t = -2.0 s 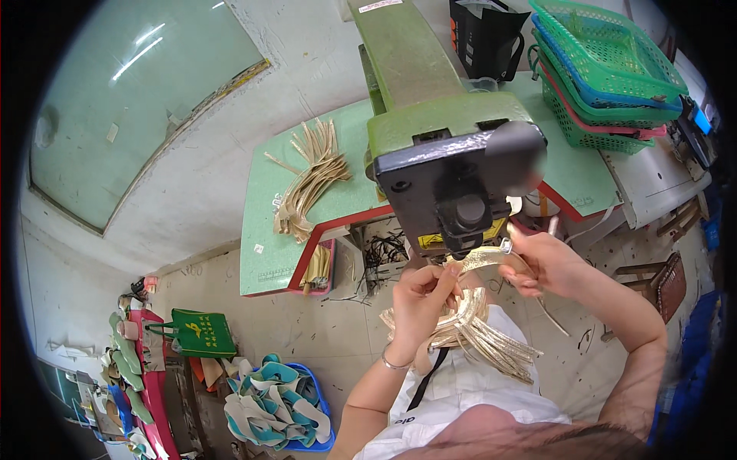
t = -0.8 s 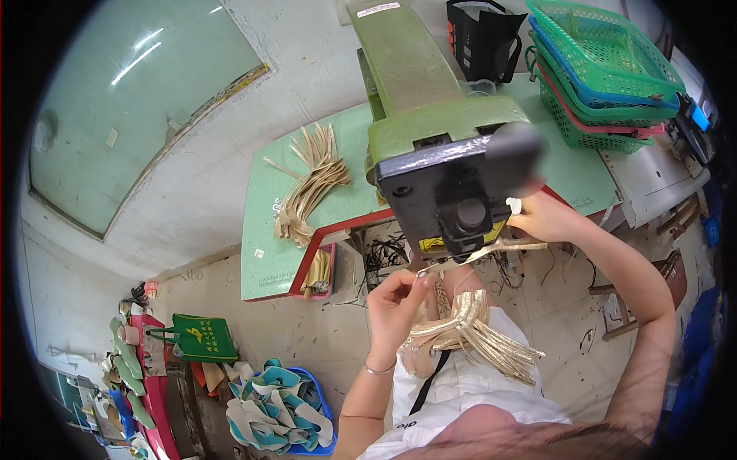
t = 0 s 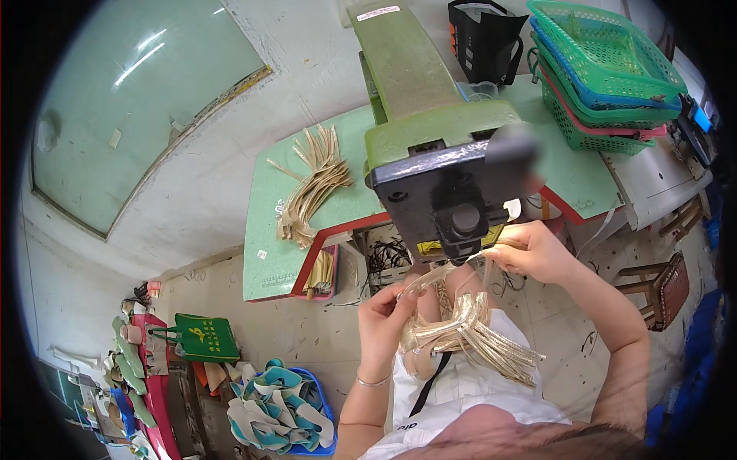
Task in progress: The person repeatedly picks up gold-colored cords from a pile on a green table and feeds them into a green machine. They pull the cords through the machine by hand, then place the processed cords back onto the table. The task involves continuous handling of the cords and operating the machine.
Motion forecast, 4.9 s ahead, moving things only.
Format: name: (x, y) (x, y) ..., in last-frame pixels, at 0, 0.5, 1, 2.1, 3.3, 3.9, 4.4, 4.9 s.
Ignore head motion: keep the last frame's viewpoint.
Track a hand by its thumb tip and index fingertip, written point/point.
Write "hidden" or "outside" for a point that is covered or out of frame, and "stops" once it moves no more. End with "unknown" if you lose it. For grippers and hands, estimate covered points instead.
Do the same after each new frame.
gold strap with buckle: (449, 267) (439, 274) (454, 273) (302, 170) hidden hidden hidden hidden
gold strap with buckle: hidden hidden hidden hidden (417, 319) (474, 265) (427, 275) (415, 274)
left hand: (414, 290)/(420, 292) (395, 294)/(394, 290) (433, 277)/(438, 290) (321, 179)/(305, 174) (400, 320)/(396, 314) (448, 277)/(456, 281) (375, 268)/(384, 273) (465, 281)/(471, 269)
right hand: (489, 255)/(485, 258) (462, 269)/(465, 278) (479, 268)/(483, 280) (482, 315)/(477, 319) (439, 318)/(438, 314) (493, 254)/(498, 240) (480, 258)/(463, 234) (477, 264)/(461, 237)

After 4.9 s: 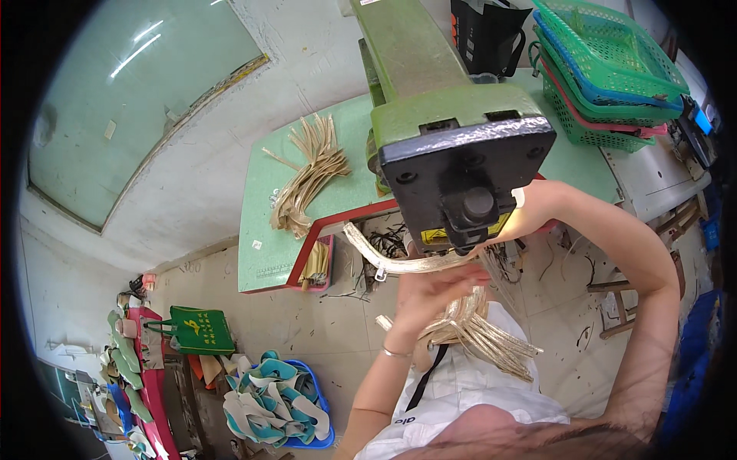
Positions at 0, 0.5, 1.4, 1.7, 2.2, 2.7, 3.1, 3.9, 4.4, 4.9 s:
gold strap with buckle: (415, 264) (425, 261) (481, 252) (475, 254) (439, 264) (461, 254) (438, 265) (448, 261) (352, 266) (295, 172)
left hand: (464, 273)/(470, 260) (439, 274)/(450, 276) (458, 268)/(463, 274) (442, 266)/(448, 282) (420, 272)/(424, 275) (424, 273)/(432, 284) (400, 292)/(411, 304) (437, 273)/(430, 271) (338, 276)/(351, 282) (308, 164)/(298, 163)
right hand: (478, 255)/(461, 227) (475, 251)/(452, 223) (502, 250)/(509, 269) (497, 255)/(508, 276) (460, 260)/(460, 252) (508, 231)/(514, 249) (487, 234)/(501, 256) (465, 262)/(480, 258) (464, 268)/(468, 281) (459, 313)/(459, 311)

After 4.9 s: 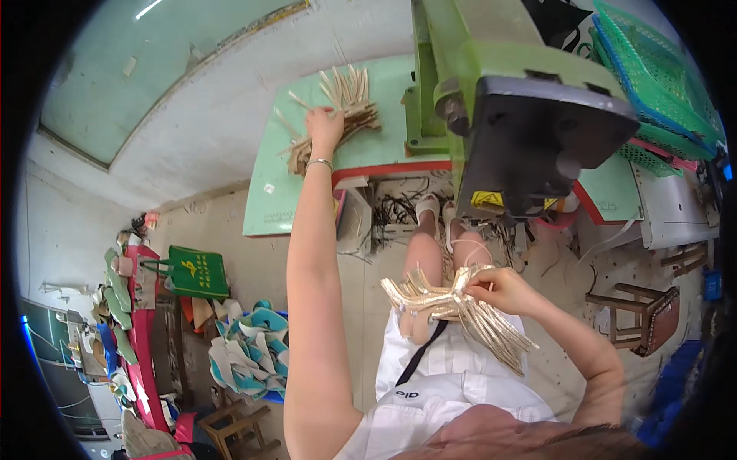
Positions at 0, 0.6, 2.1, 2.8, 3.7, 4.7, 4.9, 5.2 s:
gold strap with buckle: hidden (407, 292) (467, 238) (438, 230) (503, 244) (462, 236) (465, 236) (498, 228)
left hand: (337, 113)/(327, 111) (387, 295)/(380, 287) (424, 236)/(434, 238) (504, 249)/(511, 238) (468, 272)/(470, 262) (427, 252)/(426, 252) (449, 241)/(442, 230) (461, 238)/(461, 249)
right hand: (469, 292)/(469, 290) (423, 302)/(423, 291) (517, 222)/(499, 195) (503, 238)/(486, 202) (492, 286)/(477, 251) (491, 238)/(487, 235) (485, 233)/(483, 211) (529, 230)/(545, 233)

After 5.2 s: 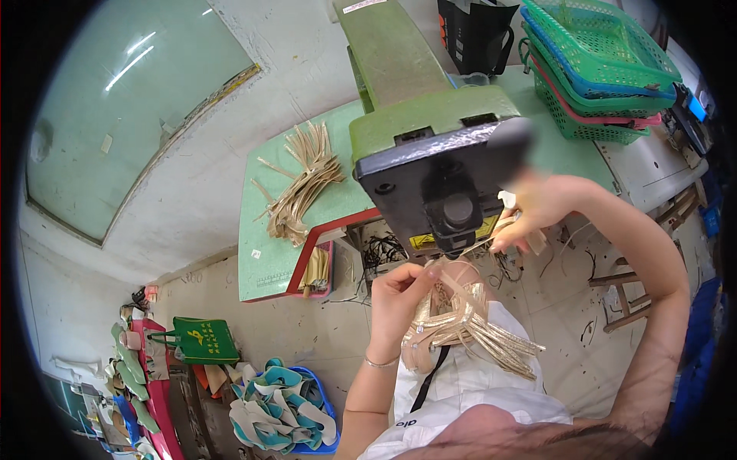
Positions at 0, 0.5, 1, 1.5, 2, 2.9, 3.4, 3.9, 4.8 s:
gold strap with buckle: (465, 252) (431, 269) (421, 268) (446, 264) (466, 254) (256, 177) hidden hidden hidden
gold strap with buckle: hidden hidden hidden hidden hidden hidden hidden (426, 334) (454, 304)
left hand: (432, 269)/(436, 279) (396, 296)/(405, 310) (382, 297)/(388, 295) (429, 281)/(430, 290) (440, 272)/(441, 282) (284, 149)/(283, 160) (384, 275)/(379, 262) (424, 356)/(410, 333) (436, 311)/(434, 308)
right hand: (493, 246)/(512, 243) (478, 227)/(483, 252) (455, 265)/(464, 266) (471, 264)/(495, 271) (486, 252)/(489, 266) (464, 299)/(459, 309) (456, 327)/(455, 320) (438, 332)/(438, 330) (477, 305)/(474, 299)

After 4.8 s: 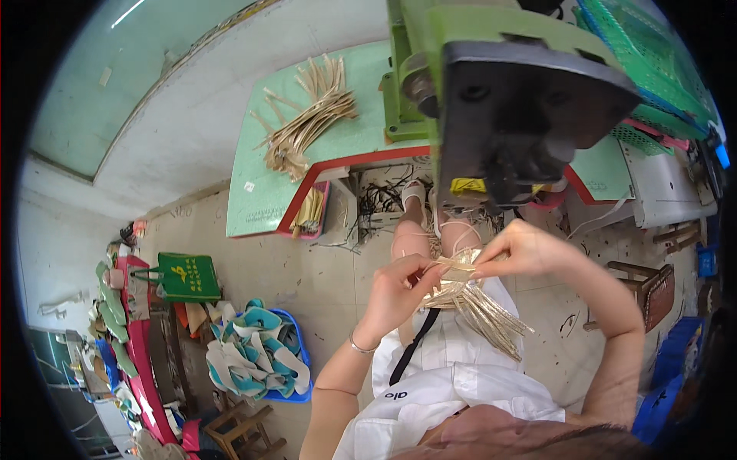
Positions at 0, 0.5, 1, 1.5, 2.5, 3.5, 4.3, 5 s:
gold strap with buckle: (458, 268) (491, 218) (429, 223) (423, 220) (445, 258) (444, 224) (441, 224) (453, 221)
left hand: (438, 272)/(436, 268) (460, 228)/(472, 242) (365, 203)/(378, 204) (466, 236)/(478, 228) (442, 259)/(448, 257) (413, 245)/(426, 256) (411, 242)/(421, 246) (430, 235)/(434, 254)
right hand: (482, 273)/(479, 267) (515, 199)/(512, 172) (505, 208)/(485, 183) (496, 222)/(470, 185) (467, 280)/(446, 248) (477, 223)/(473, 217) (475, 222)/(470, 210) (517, 195)/(517, 210)

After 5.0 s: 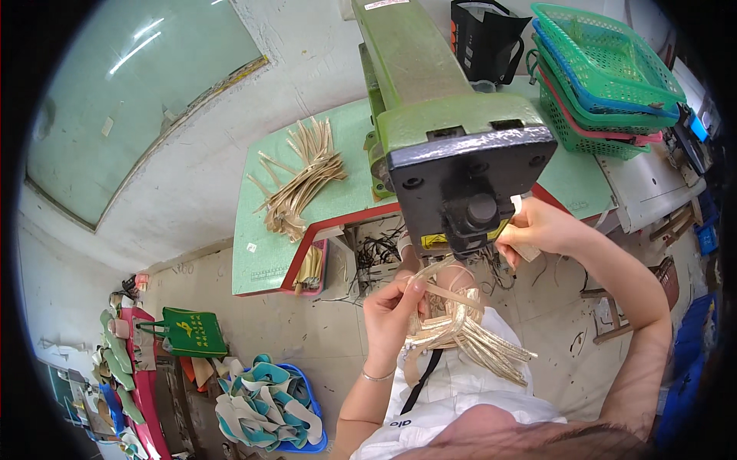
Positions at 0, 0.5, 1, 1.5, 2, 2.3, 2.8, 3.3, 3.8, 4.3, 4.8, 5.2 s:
gold strap with buckle: (440, 266) (430, 271) (425, 274) (440, 268) (270, 179) (278, 170) hidden hidden hidden hidden hidden hidden
gold strap with buckle: hidden hidden hidden hidden hidden hidden hidden (426, 335) (478, 265) (478, 261) (436, 272) (415, 272)
left hand: (420, 281)/(426, 297) (389, 298)/(400, 312) (388, 290)/(389, 294) (418, 292)/(419, 297) (275, 179)/(282, 189) (303, 161)/(297, 165) (412, 341)/(402, 318) (420, 350)/(423, 330) (449, 277)/(457, 288) (445, 274)/(457, 285) (391, 271)/(403, 276) (357, 254)/(365, 256)
right hand: (495, 233)/(497, 247) (476, 257)/(486, 264) (452, 270)/(447, 242) (468, 267)/(462, 250) (482, 264)/(479, 260) (466, 300)/(463, 298) (427, 342)/(422, 330) (440, 343)/(433, 333) (497, 247)/(493, 230) (495, 237)/(485, 218) (485, 246)/(465, 225) (488, 247)/(463, 224)

